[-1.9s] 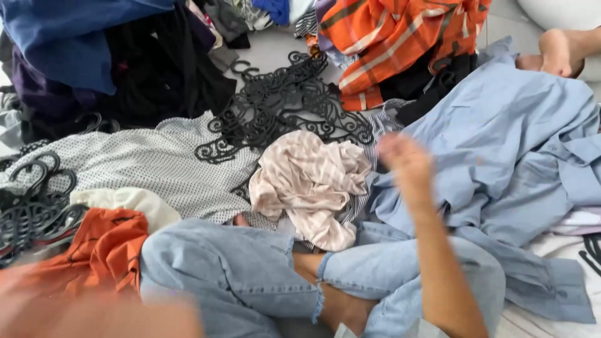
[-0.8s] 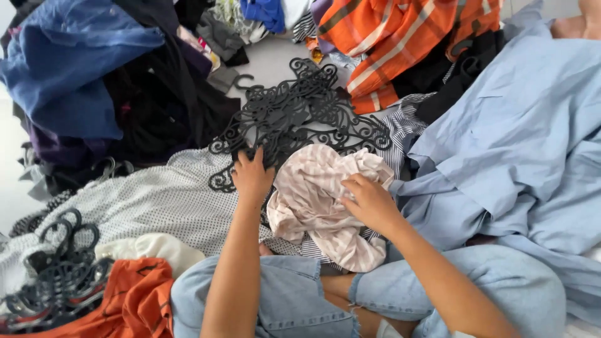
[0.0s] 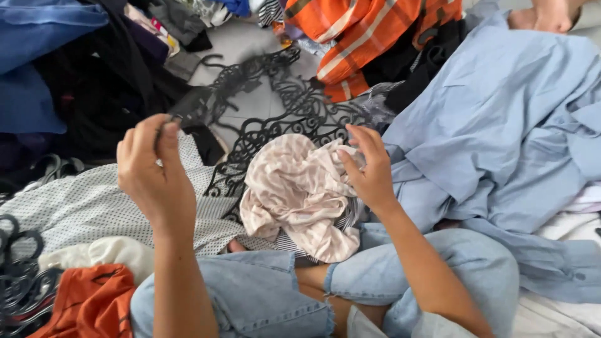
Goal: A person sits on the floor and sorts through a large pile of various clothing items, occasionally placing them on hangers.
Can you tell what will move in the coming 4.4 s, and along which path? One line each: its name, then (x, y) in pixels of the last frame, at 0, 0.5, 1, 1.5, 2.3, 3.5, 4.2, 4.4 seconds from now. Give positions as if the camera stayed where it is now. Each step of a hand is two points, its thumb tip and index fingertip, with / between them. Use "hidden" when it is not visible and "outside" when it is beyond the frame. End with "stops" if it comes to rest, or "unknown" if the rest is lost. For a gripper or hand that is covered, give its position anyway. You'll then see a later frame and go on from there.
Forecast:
pink and white striped top: (300, 192) (300, 192) (300, 192) (300, 192) (291, 182) (247, 180) (299, 186) (287, 207)
black ornate plastic hanger: (225, 89) (219, 88) (193, 88) (337, 119) (360, 130) (334, 138) (350, 121) (312, 144)
left hand: (175, 122)/(176, 123) (189, 121)/(185, 110) (154, 128)/(162, 130) (329, 179)/(327, 172) (308, 220)/(312, 195) (152, 160)/(145, 154) (284, 180)/(284, 171) (290, 176)/(291, 166)
right hand: (341, 150)/(347, 127) (333, 158)/(331, 155) (333, 160)/(330, 155) (378, 133)/(358, 126) (350, 146)/(353, 150) (334, 161)/(341, 161) (343, 151)/(352, 152) (312, 183)/(316, 170)

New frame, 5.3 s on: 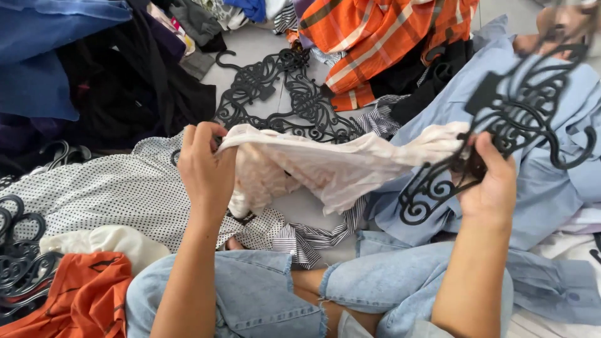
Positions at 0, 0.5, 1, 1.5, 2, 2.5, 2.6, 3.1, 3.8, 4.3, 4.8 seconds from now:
pink and white striped top: (324, 167) (294, 166) (291, 228) (325, 200) (312, 233) (319, 181) (317, 185) (314, 200) (313, 195) stops
black ornate plastic hanger: (512, 113) (417, 120) (324, 169) (420, 120) (427, 119) (448, 118) (448, 113) (385, 138) (368, 137) (372, 153) (373, 140)
left hand: (225, 142)/(226, 142) (243, 135)/(256, 134) (275, 159)/(291, 174) (321, 216)/(310, 189) (310, 227)/(315, 220) (273, 166)/(275, 160) (271, 170)/(271, 166) (261, 188)/(264, 179) (302, 179)/(298, 171) (276, 181)/(270, 181) (264, 175)/(265, 166)
right hand: (477, 136)/(474, 138) (391, 159)/(394, 155) (338, 214)/(333, 210) (417, 147)/(403, 155) (420, 138)/(407, 146) (416, 137)/(419, 140) (423, 143)/(425, 143) (377, 156)/(385, 164) (365, 160)/(364, 161) (370, 168)/(381, 179) (388, 160)/(392, 150)

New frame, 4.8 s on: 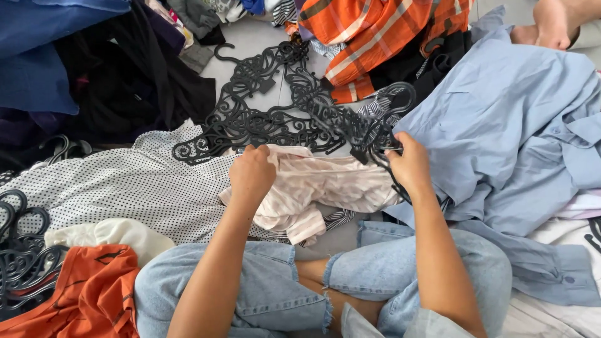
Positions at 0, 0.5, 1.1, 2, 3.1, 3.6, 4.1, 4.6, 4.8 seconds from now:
black ornate plastic hanger: (371, 133) (366, 124) (359, 143) (348, 151) (353, 141) (352, 143) (353, 153) (368, 139) (373, 139)
left hand: (264, 169)/(265, 160) (275, 162)/(265, 150) (258, 141)/(258, 148) (292, 150)/(293, 144) (269, 145)/(264, 119) (270, 132)/(275, 132) (271, 130)/(277, 128) (266, 156)/(258, 146) (260, 158)/(276, 154)
right hand: (386, 153)/(390, 143) (387, 136)/(392, 132) (381, 135)/(392, 140) (366, 143)/(376, 145) (382, 134)/(387, 140) (382, 136)/(385, 143) (381, 141)/(385, 149) (400, 133)/(402, 144) (405, 133)/(406, 143)

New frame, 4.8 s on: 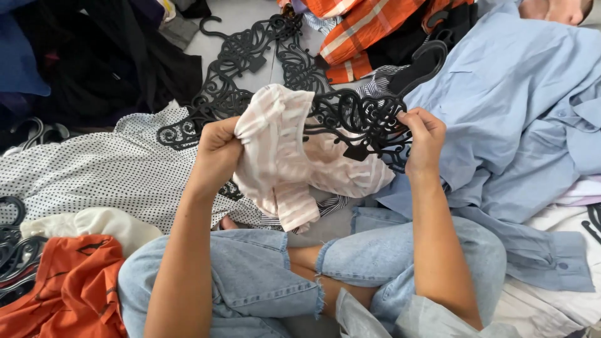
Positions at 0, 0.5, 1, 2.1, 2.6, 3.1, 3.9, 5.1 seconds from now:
pink and white striped top: (291, 160) (296, 176) (296, 178) (294, 175) (293, 176) (293, 173) (298, 177) (299, 176)
black ornate plastic hanger: (366, 120) (346, 130) (340, 131) (326, 136) (322, 140) (325, 135) (319, 144) (313, 147)
left hand: (244, 141)/(261, 137) (264, 135)/(260, 123) (271, 134)/(271, 132) (277, 145)/(272, 129) (278, 150)/(275, 145) (270, 149)/(264, 132) (287, 154)/(281, 146) (290, 145)/(281, 144)
right hand: (400, 114)/(401, 124) (377, 122)/(380, 129) (370, 121)/(376, 126) (348, 127)/(354, 133) (342, 130)/(351, 135) (349, 127)/(357, 132) (335, 136)/(344, 137) (328, 139)/(336, 141)

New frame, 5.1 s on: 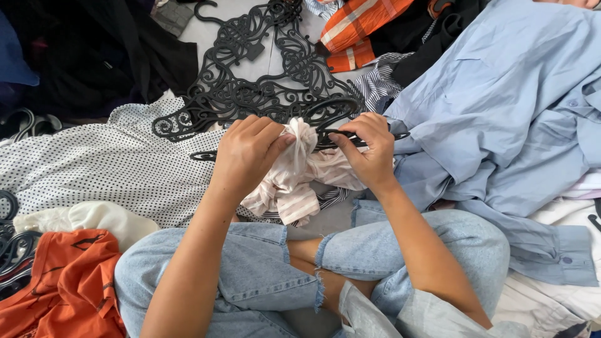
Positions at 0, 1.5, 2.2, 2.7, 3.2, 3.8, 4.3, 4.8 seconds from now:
pink and white striped top: (300, 171) (293, 159) (307, 159) (309, 160) (307, 168) (311, 154) (304, 168) (304, 161)
black ornate plastic hanger: (315, 141) (254, 112) (265, 117) (281, 123) (302, 136) (293, 123) (313, 141) (298, 127)
left hand: (290, 139)/(282, 138) (238, 114)/(234, 127) (252, 125)/(244, 136) (259, 132)/(250, 142) (281, 141)/(279, 146) (263, 126)/(263, 134) (285, 138)/(283, 142) (266, 128)/(267, 134)
right hand: (330, 133)/(339, 135) (364, 138)/(363, 128) (384, 115)/(384, 112) (396, 100)/(400, 97) (371, 107)/(370, 110) (409, 99)/(407, 84) (353, 126)/(343, 120) (391, 103)/(386, 99)

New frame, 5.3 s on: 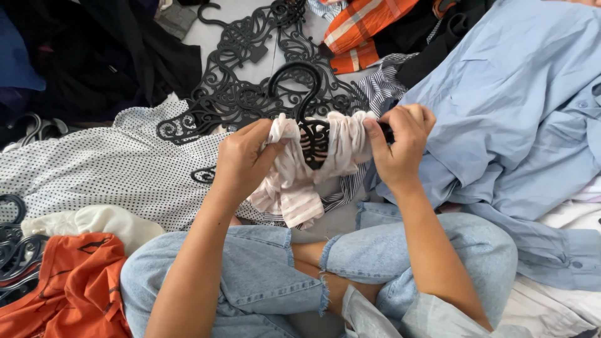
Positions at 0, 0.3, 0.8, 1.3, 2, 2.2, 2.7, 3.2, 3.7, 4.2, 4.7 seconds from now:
pink and white striped top: (308, 171) (297, 159) (302, 170) (305, 168) (300, 169) (300, 168) (300, 168) (293, 148) (287, 172) (282, 182) (283, 178)
black ornate plastic hanger: (313, 143) (324, 126) (306, 139) (288, 137) (290, 135) (287, 136) (287, 138) (244, 128) (224, 121) (249, 134) (268, 132)
left hand: (281, 139)/(275, 144) (255, 130)/(241, 117) (293, 134)/(285, 116) (288, 132)/(274, 126) (288, 133)/(274, 126) (285, 132)/(272, 126) (282, 134)/(268, 131) (241, 118)/(226, 129) (227, 113)/(215, 124) (254, 122)/(237, 128) (268, 131)/(257, 133)
right hand: (366, 121)/(382, 127) (389, 107)/(400, 124) (370, 118)/(386, 131) (380, 111)/(382, 118) (381, 115)/(379, 113) (372, 124)/(371, 123) (389, 116)/(428, 82) (299, 197)/(298, 160) (324, 163)/(319, 159) (347, 135)/(358, 112) (364, 113)/(362, 105)

